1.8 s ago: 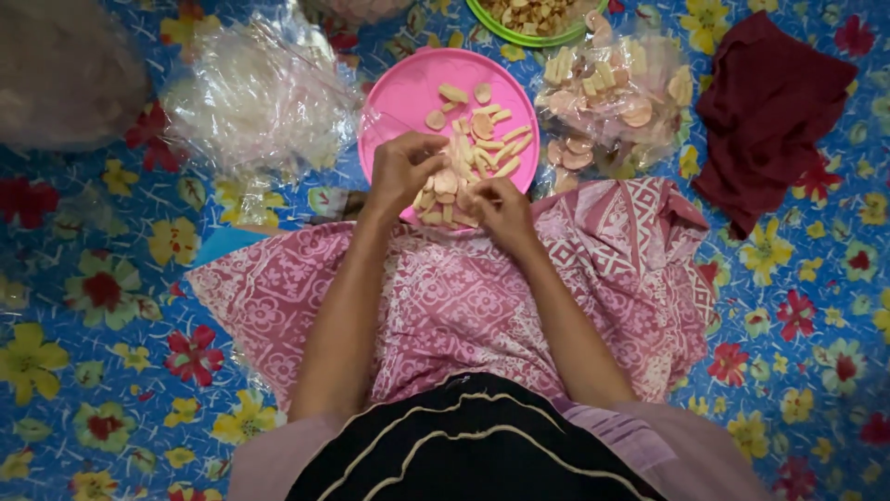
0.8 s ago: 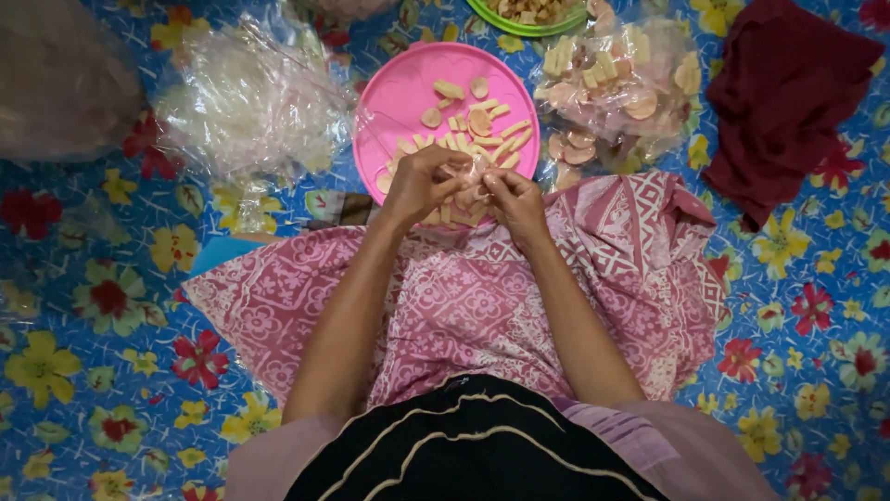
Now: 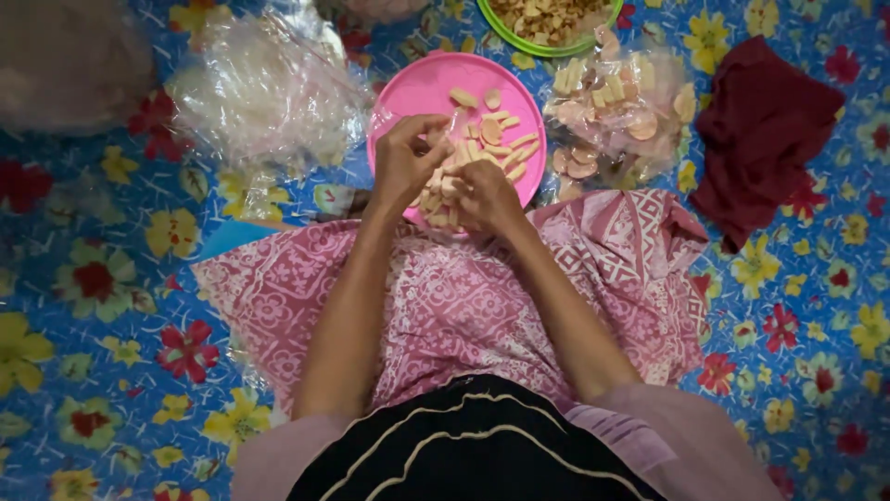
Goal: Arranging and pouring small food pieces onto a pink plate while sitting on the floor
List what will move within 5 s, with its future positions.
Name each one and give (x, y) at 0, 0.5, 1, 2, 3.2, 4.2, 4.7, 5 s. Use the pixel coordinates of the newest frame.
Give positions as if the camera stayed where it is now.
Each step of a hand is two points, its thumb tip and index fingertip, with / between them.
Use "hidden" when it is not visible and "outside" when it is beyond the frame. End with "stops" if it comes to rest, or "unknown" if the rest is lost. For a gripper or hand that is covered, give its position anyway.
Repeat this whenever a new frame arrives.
small clear plastic bag: (448, 160) (469, 170) (486, 181) (487, 184) (477, 185) (479, 181) (482, 187) (579, 159)
left hand: (451, 146)/(446, 115) (461, 166)/(465, 136) (470, 182)/(479, 155) (484, 196)/(497, 147) (475, 163)/(473, 158) (476, 151)/(472, 151) (480, 153)/(478, 162) (465, 149)/(469, 133)
right hand: (457, 196)/(453, 171) (479, 180)/(484, 165) (497, 175)/(502, 168) (486, 185)/(496, 167) (490, 187)/(486, 170) (490, 171)/(499, 151) (505, 184)/(508, 178) (593, 160)/(597, 160)

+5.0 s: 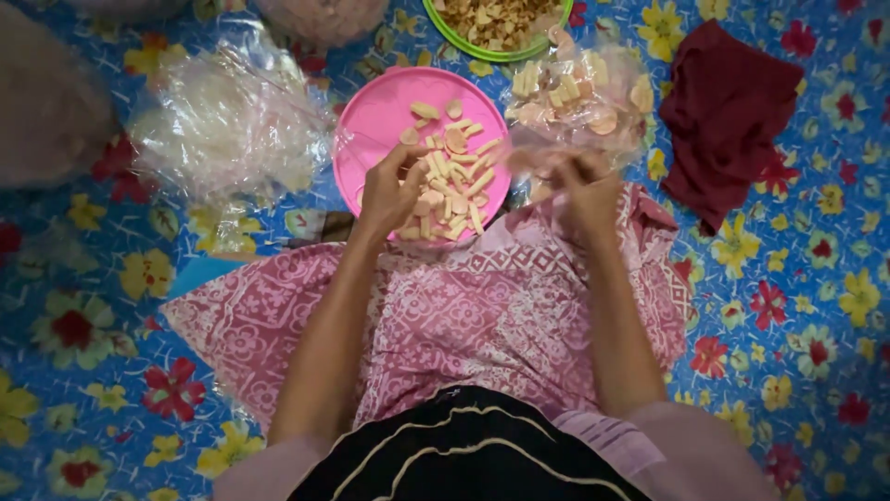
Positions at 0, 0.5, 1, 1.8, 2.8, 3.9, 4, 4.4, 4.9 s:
small clear plastic bag: (535, 164) (666, 21) (544, 116) hidden hidden hidden hidden hidden hidden
small clear plastic bag: hidden hidden hidden (361, 141) (441, 224) (460, 189) (459, 188) (464, 194) (465, 207)
left hand: (424, 165)/(427, 150) (405, 162)/(412, 152) (263, 123)/(264, 112) (358, 151)/(355, 146) (440, 209)/(429, 208) (466, 193)/(464, 186) (468, 194)/(464, 190) (458, 190)/(450, 193) (467, 207)/(453, 206)
right hand: (550, 165)/(553, 164) (693, 29)/(697, 18) (566, 114)/(566, 111) (465, 198)/(464, 189) (447, 225)/(445, 207) (466, 192)/(464, 190) (464, 197)/(464, 196) (471, 193)/(473, 187) (472, 222)/(462, 207)

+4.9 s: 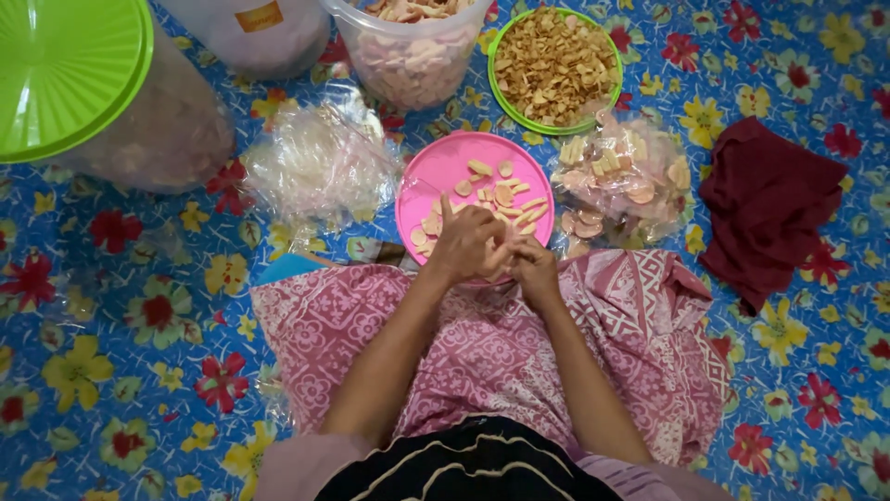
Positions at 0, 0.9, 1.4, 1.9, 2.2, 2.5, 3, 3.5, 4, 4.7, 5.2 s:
small clear plastic bag: (505, 248) (505, 241) (474, 200) (469, 202) (475, 206) (482, 216) (493, 231) (496, 231) (497, 230) (478, 200) (434, 195)
left hand: (507, 247)/(495, 244) (505, 253)/(509, 232) (470, 196)/(461, 183) (469, 197)/(460, 181) (469, 206)/(466, 189) (473, 221)/(473, 205) (484, 235)/(484, 218) (487, 237)/(490, 219) (490, 233)/(493, 214) (474, 212)/(476, 188) (428, 195)/(426, 169)
right hand: (509, 264)/(502, 248) (514, 252)/(507, 240) (522, 232)/(521, 219) (500, 222)/(505, 215) (503, 227)/(506, 218) (514, 232)/(518, 222) (510, 237)/(510, 231) (510, 235)/(509, 231) (499, 234)/(505, 220) (481, 212)/(497, 179) (449, 205)/(452, 170)

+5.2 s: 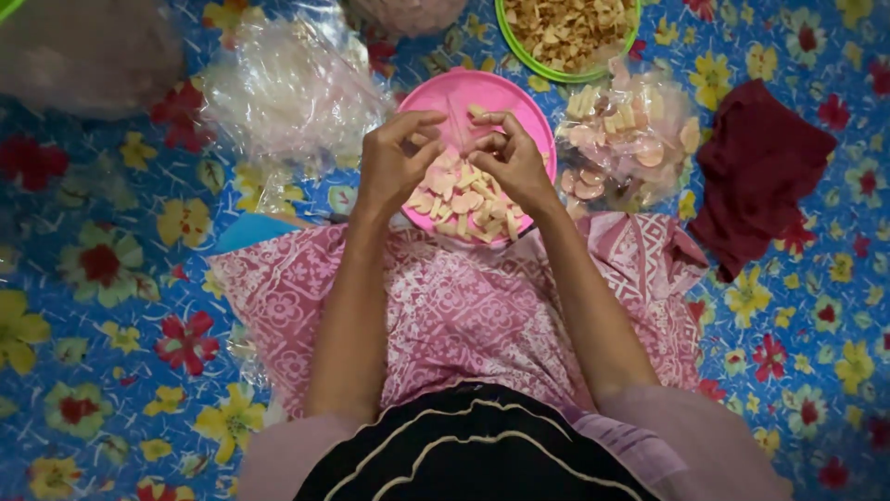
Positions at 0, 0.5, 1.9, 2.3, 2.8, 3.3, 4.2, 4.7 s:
small clear plastic bag: (452, 146) (436, 143) (494, 185) (492, 181) (501, 173) (484, 138) (449, 125) (470, 152)
left hand: (446, 146)/(448, 115) (435, 142)/(435, 108) (481, 193)/(492, 166) (480, 189)/(495, 157) (492, 191)/(510, 153) (480, 158)/(486, 119) (439, 139)/(439, 99) (453, 160)/(463, 123)
right hand: (467, 159)/(473, 117) (446, 200)/(445, 176) (503, 186)/(506, 175) (504, 175)/(505, 171) (502, 176)/(508, 171) (495, 137)/(499, 131) (435, 179)/(439, 167) (504, 165)/(508, 155)

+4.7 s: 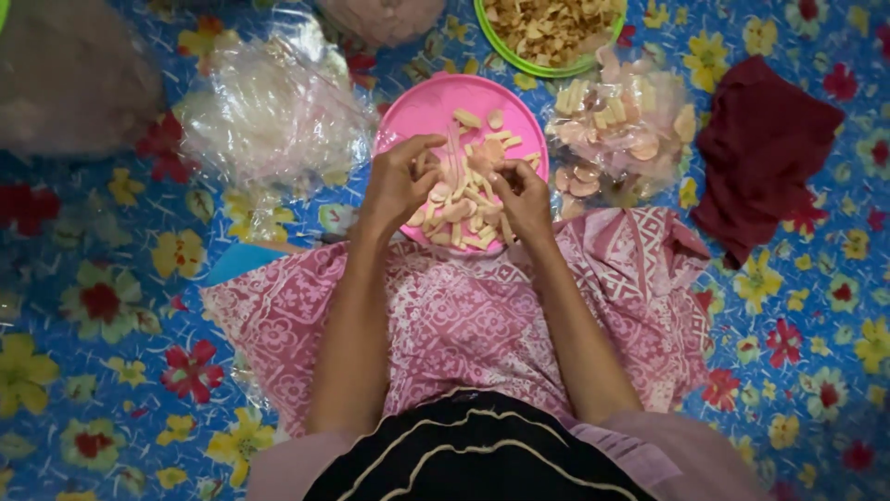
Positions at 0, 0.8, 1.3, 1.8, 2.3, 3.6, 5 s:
small clear plastic bag: (453, 167) (477, 183) (479, 185) (480, 203) (482, 195) (523, 189) hidden
left hand: (437, 176)/(444, 139) (470, 206)/(472, 147) (478, 196)/(475, 149) (478, 194)/(478, 178) (481, 182)/(480, 166) (464, 169)/(471, 156) (333, 134)/(322, 115)
right hand: (491, 175)/(494, 164) (488, 192)/(494, 182) (485, 205)/(494, 184) (493, 208)/(490, 196) (497, 195)/(501, 184) (533, 208)/(534, 200) (498, 209)/(497, 201)

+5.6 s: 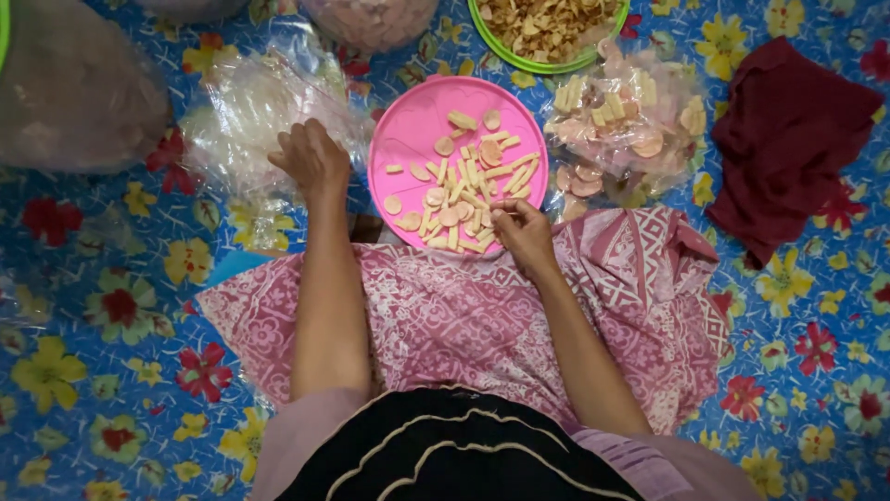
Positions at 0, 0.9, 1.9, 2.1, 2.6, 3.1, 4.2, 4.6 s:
small clear plastic bag: hidden (432, 185) (472, 215) (469, 210) (470, 207) (480, 211) (472, 226) (475, 216)
left hand: (333, 145)/(320, 137) (421, 189)/(419, 149) (448, 210)/(450, 184) (440, 195)/(443, 175) (444, 191)/(443, 163) (477, 203)/(475, 195) (480, 221)/(469, 221) (466, 210)/(475, 193)
right hand: (495, 212)/(492, 204) (498, 205)/(491, 199) (495, 215)/(496, 213) (495, 213)/(496, 213) (492, 212)/(494, 209) (489, 210)/(490, 205) (485, 228)/(483, 224) (494, 229)/(490, 217)

